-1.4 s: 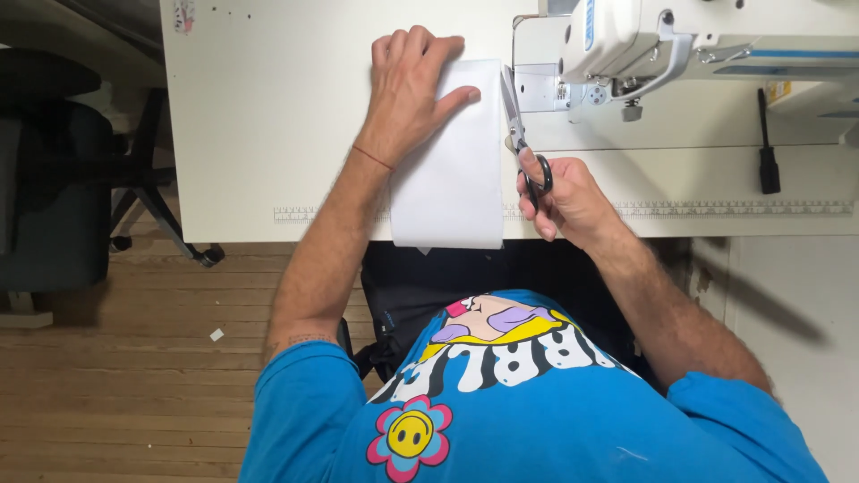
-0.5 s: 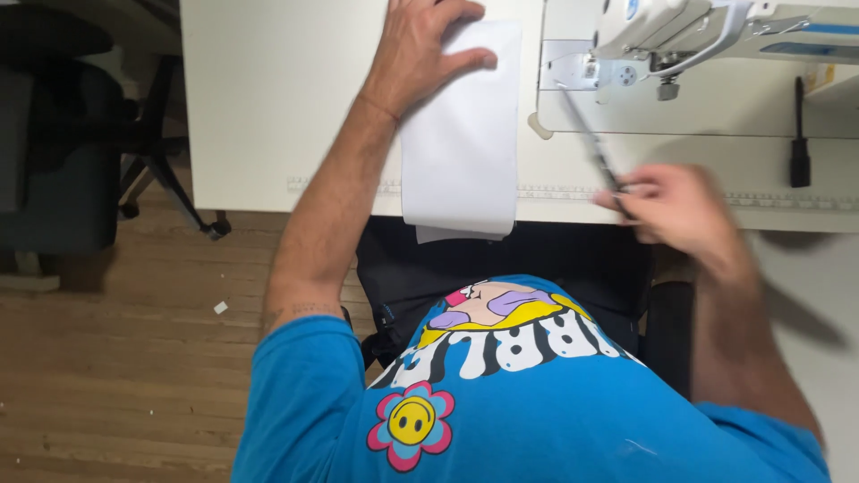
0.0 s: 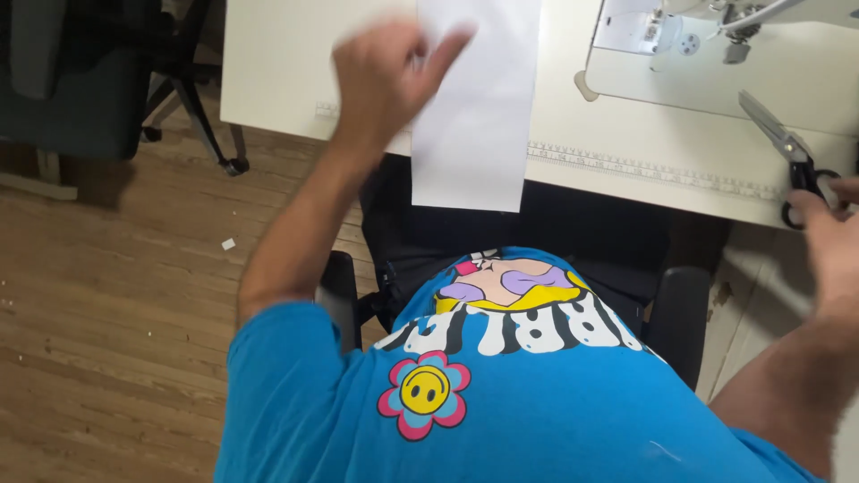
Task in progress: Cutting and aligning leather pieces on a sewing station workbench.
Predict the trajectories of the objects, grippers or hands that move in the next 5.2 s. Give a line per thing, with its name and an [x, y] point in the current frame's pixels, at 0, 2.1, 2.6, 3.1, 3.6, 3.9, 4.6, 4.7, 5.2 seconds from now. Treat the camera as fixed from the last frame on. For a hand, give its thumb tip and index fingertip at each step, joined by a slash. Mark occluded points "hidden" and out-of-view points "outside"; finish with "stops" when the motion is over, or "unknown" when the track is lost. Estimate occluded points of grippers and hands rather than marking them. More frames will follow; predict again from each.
black-handled scissors: [795, 156] hidden hidden [814, 205] stops
black and white leather strip with eyelets: [474, 107] [652, 165] [649, 158] [632, 159] [622, 154] [626, 153] [636, 101] stops
left hand: [452, 73]/[396, 115] [574, 110]/[597, 95] [625, 174]/[637, 132] [602, 182]/[643, 129] [612, 195]/[634, 113] [617, 199]/[641, 116] [632, 145]/[653, 58] stops

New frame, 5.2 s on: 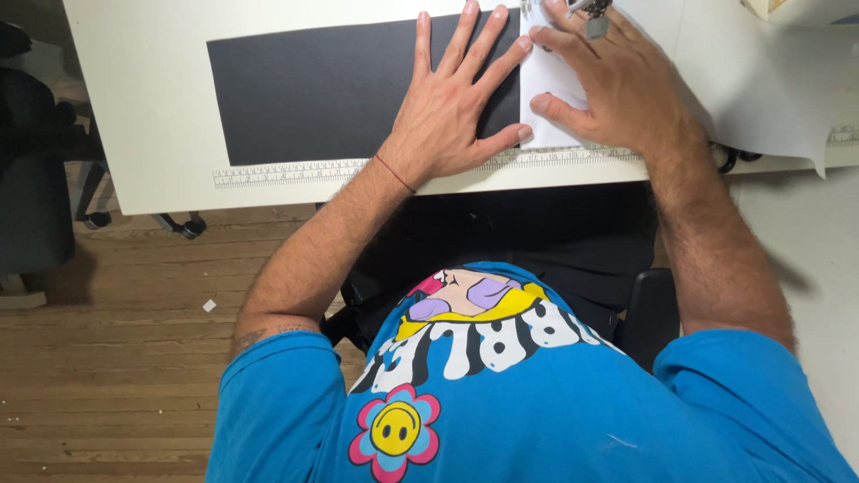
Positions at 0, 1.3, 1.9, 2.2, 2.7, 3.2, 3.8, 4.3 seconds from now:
black and white leather strip with eyelets: [528, 81] [528, 78] [524, 74] [525, 70] [525, 72] [524, 73] [528, 66] [525, 59]
left hand: [536, 130]/[530, 35] [534, 127]/[545, 49] [532, 123]/[542, 45] [533, 118]/[543, 39] [532, 120]/[542, 44] [531, 125]/[539, 46] [528, 121]/[494, 1] [506, 94]/[497, 1]
right hand: [538, 100]/[539, 32] [766, 59]/[831, 31] [770, 76]/[844, 46] [762, 81]/[838, 50] [753, 66]/[797, 73] [828, 88]/[850, 67] [520, 149]/[588, 52] [528, 136]/[591, 39]

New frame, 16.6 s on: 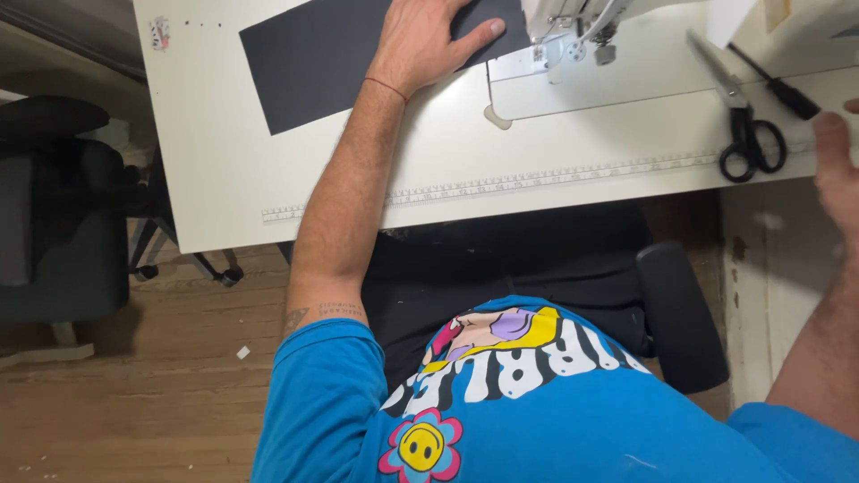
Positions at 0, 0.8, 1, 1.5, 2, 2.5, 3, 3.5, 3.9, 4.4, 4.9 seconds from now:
black-handled scissors: [740, 114] [733, 109] [732, 112] [629, 192] [515, 147] [513, 143] [503, 128] [499, 122] [519, 129] [522, 136] [504, 101]
black and white leather strip with eyelets: [476, 20] [416, 71] [420, 86] [420, 130] [418, 139] [407, 118] [396, 91] [390, 77] [366, 87] stops
left hand: [500, 24]/[477, 7] [458, 54]/[410, 3] [458, 75]/[397, 30] [471, 119]/[394, 85] [423, 84]/[359, 93] [419, 86]/[371, 69] [407, 78]/[378, 86] [403, 74]/[377, 87] [379, 97]/[317, 80] outside outside

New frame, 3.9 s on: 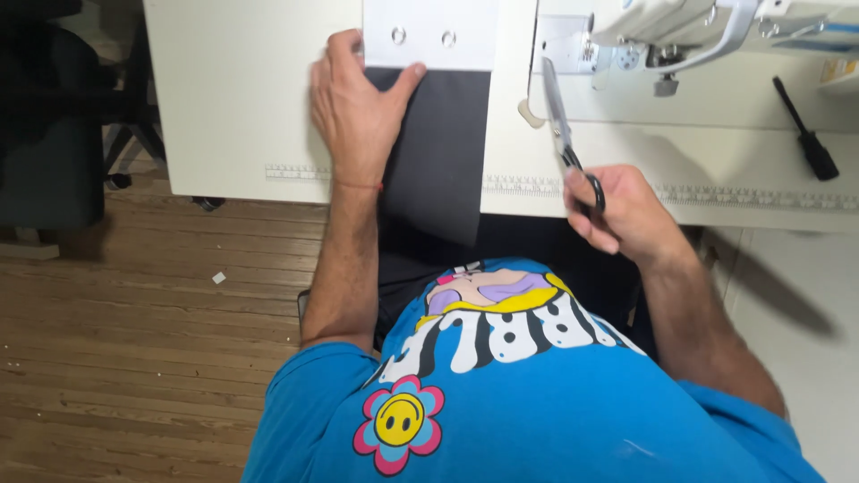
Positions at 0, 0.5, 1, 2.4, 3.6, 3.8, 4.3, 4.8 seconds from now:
black-handled scissors: [568, 145] [570, 156] [558, 112] [538, 128] [552, 75] [548, 78] [542, 78] [548, 165]
black and white leather strip with eyelets: [429, 87] [432, 87] [432, 87] [436, 120] [432, 117] [431, 115] [434, 114] [436, 129]
left hand: [421, 68]/[357, 36] outside outside outside outside outside outside [210, 61]/[136, 4]
right hand: [566, 173]/[570, 214] [548, 189]/[568, 219] [536, 167]/[568, 191] [529, 178]/[579, 165] [554, 133]/[608, 123] [556, 134]/[605, 125] [536, 134]/[590, 128] [555, 213]/[560, 205]

